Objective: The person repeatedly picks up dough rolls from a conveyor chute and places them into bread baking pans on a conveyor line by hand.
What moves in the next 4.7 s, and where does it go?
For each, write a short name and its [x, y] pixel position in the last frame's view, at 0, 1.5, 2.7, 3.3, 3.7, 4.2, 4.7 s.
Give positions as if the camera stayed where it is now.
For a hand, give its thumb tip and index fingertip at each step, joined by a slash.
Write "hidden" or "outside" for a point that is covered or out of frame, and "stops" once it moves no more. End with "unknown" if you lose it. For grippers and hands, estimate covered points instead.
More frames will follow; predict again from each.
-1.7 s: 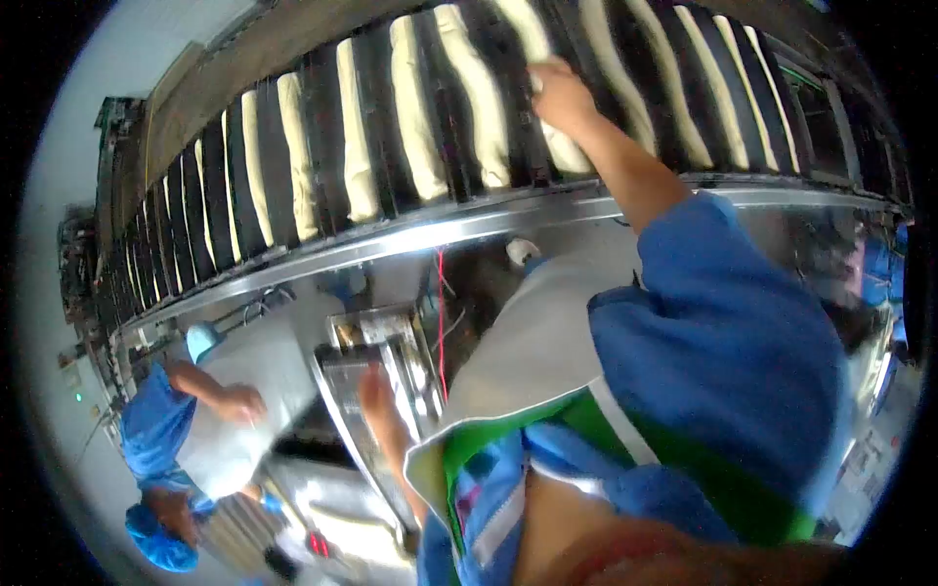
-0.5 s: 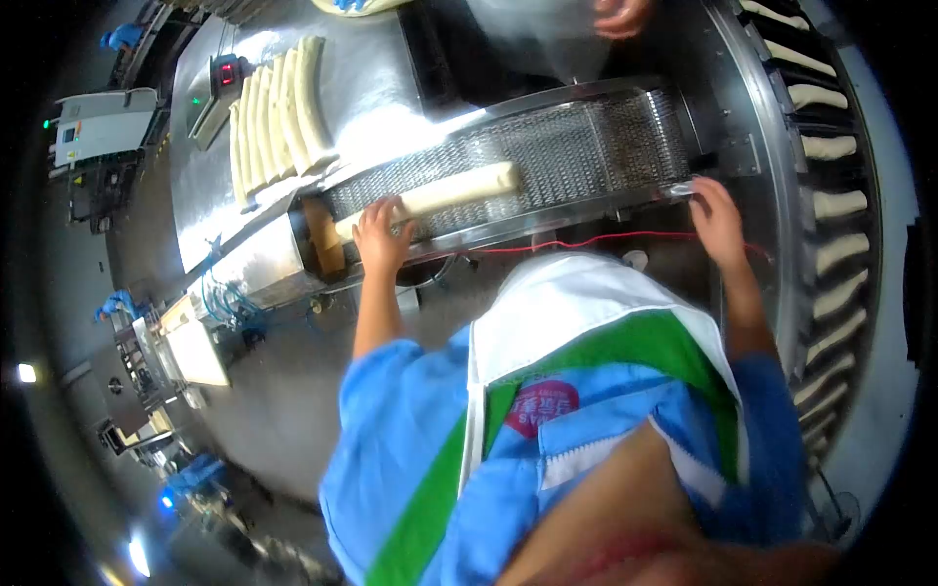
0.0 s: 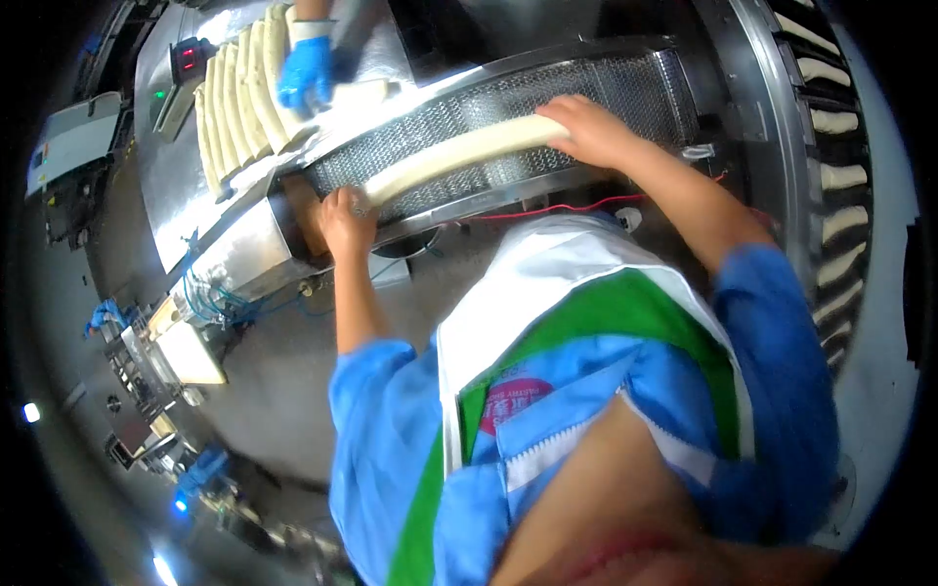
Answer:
long pale dough roll: [462, 151] [461, 193] [523, 173] [769, 289] [839, 413] [830, 340] [825, 350]
long pale dough roll: hidden [386, 183] [500, 138] [755, 244] [853, 441] [834, 393] [828, 404]
left hand: [370, 208]/[354, 189] [371, 248]/[367, 227] [426, 205]/[392, 159] [709, 189]/[721, 173] [876, 368]/[877, 383] [802, 355]/[814, 332] [804, 359]/[816, 362]
right hand: [553, 141]/[540, 112] [564, 161]/[547, 147] [590, 163]/[578, 139] [740, 313]/[747, 291] [786, 434]/[794, 434] [794, 375]/[795, 373] [803, 372]/[812, 371]

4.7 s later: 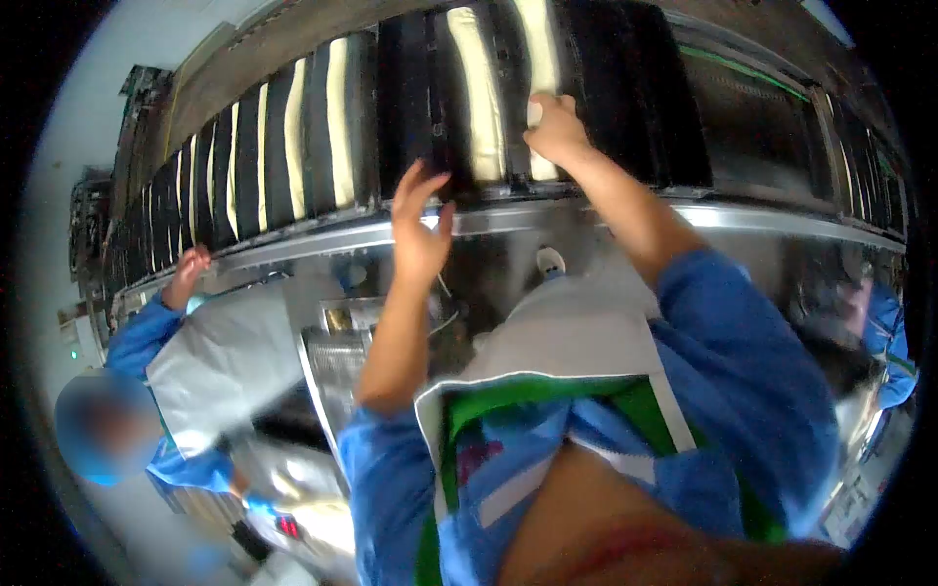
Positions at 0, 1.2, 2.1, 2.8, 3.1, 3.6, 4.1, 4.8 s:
long pale dough roll: [542, 76] [346, 259] [346, 259] [346, 259] hidden hidden hidden hidden
long pale dough roll: hidden [353, 476] [363, 94] [262, 288] [262, 288] [262, 288] [262, 288] hidden
long pale dough roll: hidden [395, 524] hidden [405, 447] [408, 425] [400, 430] [469, 396] [749, 367]
left hand: [441, 214]/[439, 182] [407, 479]/[389, 474] [395, 289]/[372, 278] [411, 486]/[389, 490] [414, 488]/[396, 486] [415, 474]/[404, 474] [406, 445]/[388, 429] [606, 402]/[612, 363]
right hand: [530, 133]/[535, 99] [387, 395]/[375, 395] [435, 122]/[409, 121] [397, 203]/[379, 197] [397, 363]/[377, 367] [406, 387]/[394, 383] [539, 355]/[528, 347] [795, 338]/[800, 305]

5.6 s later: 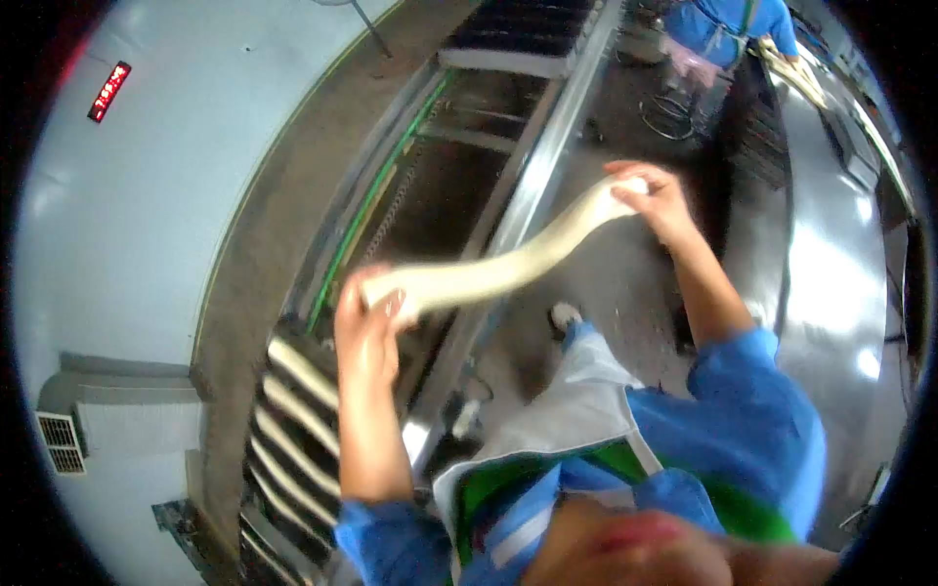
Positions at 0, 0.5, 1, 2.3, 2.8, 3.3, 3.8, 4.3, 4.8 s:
long pale dough roll: [513, 267] [483, 46] [427, 130] hidden hidden hidden hidden hidden hidden
left hand: [395, 294]/[379, 269] [380, 89]/[365, 97] [354, 428]/[349, 430] outside outside outside outside outside outside
right hand: [616, 194]/[614, 183] [530, 47]/[531, 43] [466, 135]/[483, 115] [351, 568]/[348, 570] outside outside outside outside outside

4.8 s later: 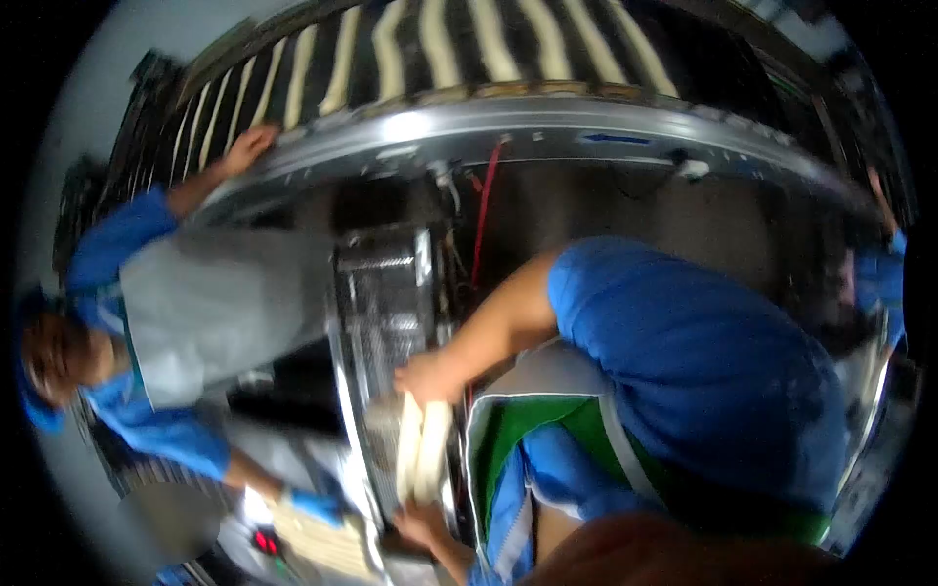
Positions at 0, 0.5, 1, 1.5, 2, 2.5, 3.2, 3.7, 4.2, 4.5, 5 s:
long pale dough roll: [432, 451] [723, 78] [727, 45] [682, 37] [683, 38] [670, 41] [670, 41] [670, 41] hidden hidden hidden
long pale dough roll: [409, 447] [737, 40] [762, 33] [762, 33] [762, 33] [740, 63] [791, 484] [791, 484] hidden hidden hidden
long pale dough roll: hidden hidden hidden hidden hidden hidden hidden [550, 502] [554, 477] [573, 485] [574, 448]
left hand: [427, 499]/[412, 496] [658, 10]/[665, 5] [696, 58]/[694, 38] [603, 185]/[589, 166] [657, 242]/[640, 225] [643, 366]/[623, 372] [551, 505]/[526, 517] [561, 505]/[540, 504] [503, 522]/[484, 531] [542, 517]/[514, 528] [574, 507]/[552, 508]
right hand: [450, 397]/[433, 396] [755, 164]/[749, 133] [726, 88]/[732, 78] [696, 79]/[685, 64] [694, 76]/[688, 68] [702, 87]/[693, 65] [591, 341]/[565, 347] [590, 326]/[562, 332] [589, 405]/[566, 420] [584, 452]/[576, 455] [620, 388]/[607, 389]

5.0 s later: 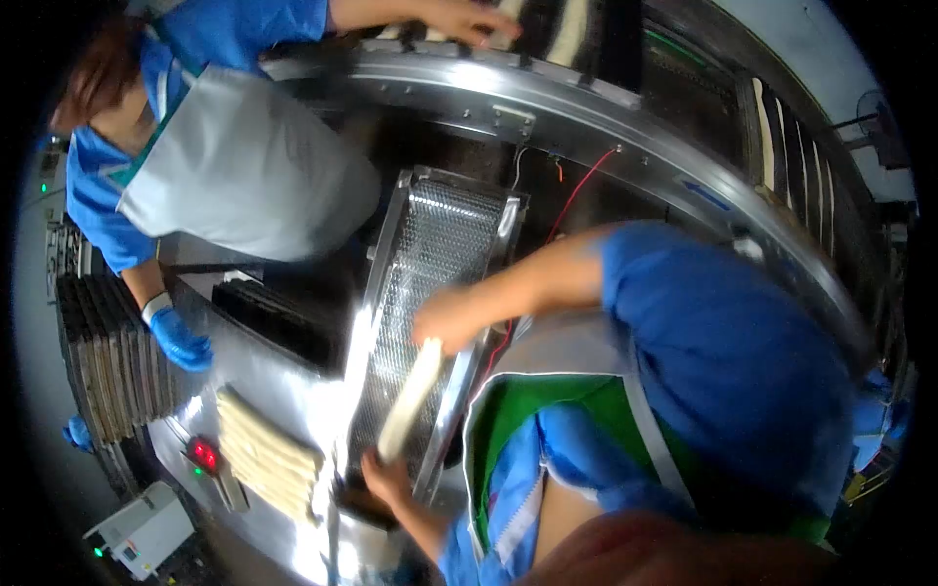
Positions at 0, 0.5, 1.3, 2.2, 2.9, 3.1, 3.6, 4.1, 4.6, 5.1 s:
long pale dough roll: [765, 133] [765, 133] [708, 89] [602, 52] hidden hidden hidden hidden hidden hidden
long pale dough roll: [412, 398] [577, 15] [563, 12] hidden hidden hidden hidden hidden hidden hidden
long pale dough roll: hidden hidden hidden [437, 419] [480, 403] [484, 398] [487, 331] [646, 200] [741, 101] [677, 98]
left hand: [394, 457]/[375, 449] [566, 54]/[536, 30] [436, 326]/[410, 324] [462, 372]/[434, 364] [517, 356]/[494, 351] [517, 355]/[480, 351] [456, 391]/[435, 376] [569, 269]/[555, 254] [721, 146]/[723, 123] [644, 150]/[646, 136]
right hand: [451, 343]/[439, 339] outside [678, 85]/[684, 75] [724, 163]/[729, 161] [571, 349]/[525, 332] [530, 373]/[496, 366] [541, 299]/[522, 289] [702, 172]/[699, 149] [744, 57]/[742, 48] [675, 92]/[674, 89]

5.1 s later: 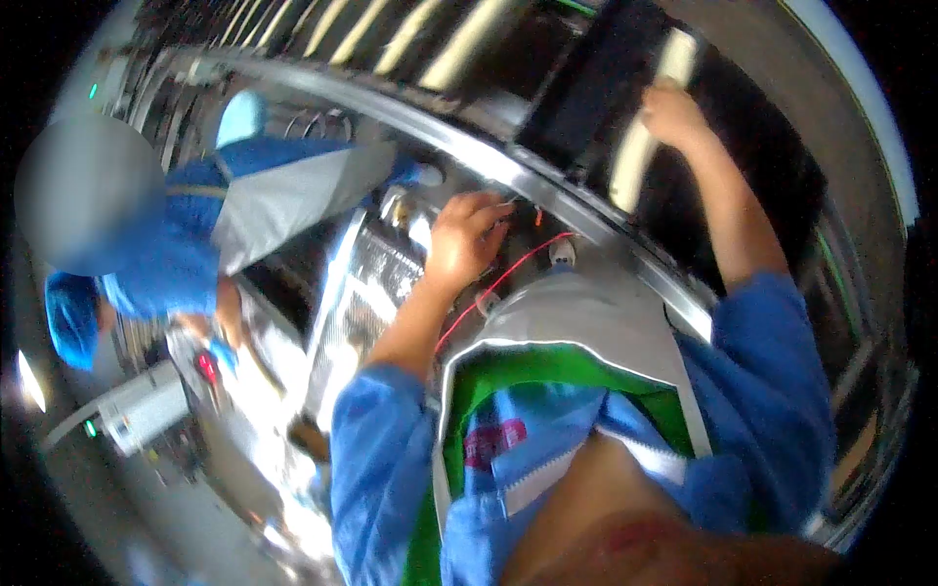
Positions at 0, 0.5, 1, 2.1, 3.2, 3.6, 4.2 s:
long pale dough roll: [648, 125] [587, 103] [587, 103] [587, 103] [733, 198] [720, 207] [707, 193]
long pale dough roll: hidden [367, 347] [399, 306] [713, 198] [783, 174] stops
left hand: [501, 234]/[507, 214] [351, 409]/[332, 403] [344, 395]/[333, 390] [662, 329]/[687, 305] [643, 304]/[660, 288] [414, 321]/[411, 305] [321, 370]/[301, 380]
right hand: [649, 114]/[652, 108] [417, 265]/[396, 245] [387, 314]/[374, 308] [768, 169]/[785, 150] [739, 167]/[765, 144] [740, 149]/[760, 135] [717, 138]/[733, 130]

